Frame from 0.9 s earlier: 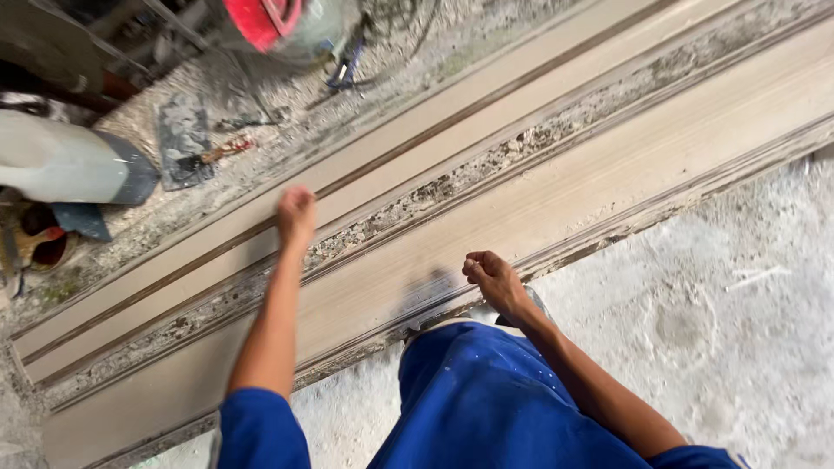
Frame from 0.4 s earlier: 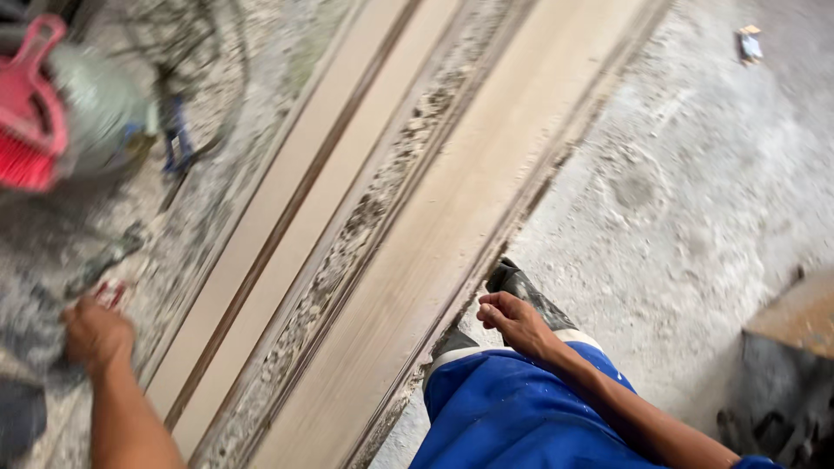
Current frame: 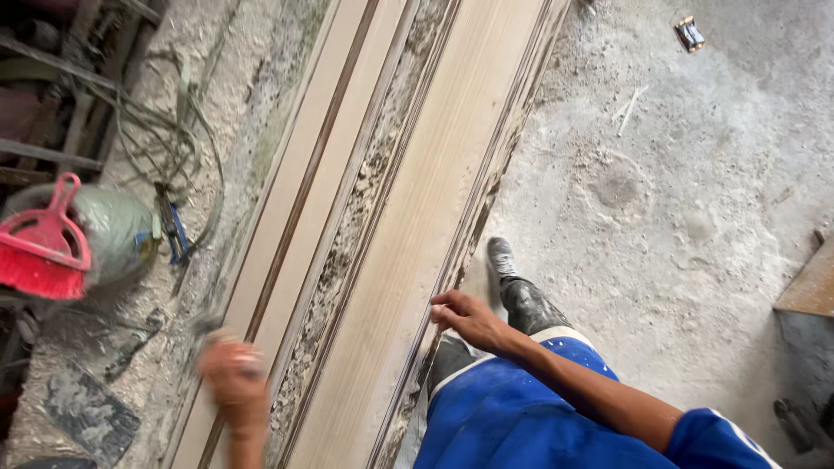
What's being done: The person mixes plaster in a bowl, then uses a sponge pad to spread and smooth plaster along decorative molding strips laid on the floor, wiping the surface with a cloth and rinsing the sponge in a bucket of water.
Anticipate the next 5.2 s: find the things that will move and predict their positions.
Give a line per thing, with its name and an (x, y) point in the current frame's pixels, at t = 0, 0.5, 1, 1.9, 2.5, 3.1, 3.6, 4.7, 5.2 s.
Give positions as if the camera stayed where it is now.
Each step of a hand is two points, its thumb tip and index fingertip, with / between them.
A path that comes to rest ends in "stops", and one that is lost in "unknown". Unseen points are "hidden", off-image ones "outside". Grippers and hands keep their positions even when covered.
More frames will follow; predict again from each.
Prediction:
putty knife with red handle: (227, 348) (565, 120) (537, 76) outside outside outside outside outside outside
left hand: (250, 355)/(243, 346) (511, 211)/(508, 173) (481, 119)/(454, 86) (512, 87)/(449, 55) (512, 71)/(452, 33) (509, 74)/(450, 35) (506, 75)/(450, 38) (495, 54)/(440, 33) (572, 77)/(539, 89)
right hand: (435, 309)/(431, 303) (535, 121)/(550, 103) (512, 66)/(515, 59) outside outside outside outside outside outside

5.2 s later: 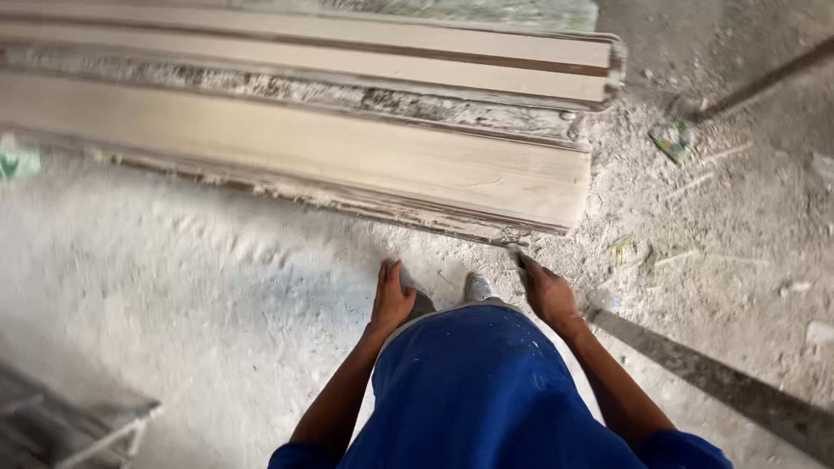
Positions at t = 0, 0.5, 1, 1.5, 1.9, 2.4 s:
putty knife with red handle: (525, 264) (565, 250) (527, 217) (456, 197) (448, 205) (405, 186)
left hand: (414, 285)/(401, 257) (420, 279)/(403, 257) (414, 285)/(399, 269) (406, 253)/(392, 238) (399, 248)/(387, 234) (409, 229)/(398, 217)
right hand: (525, 272)/(526, 257) (560, 270)/(560, 241) (519, 216)/(529, 217) (448, 195)/(458, 197) (446, 214)/(443, 205) (410, 196)/(409, 183)

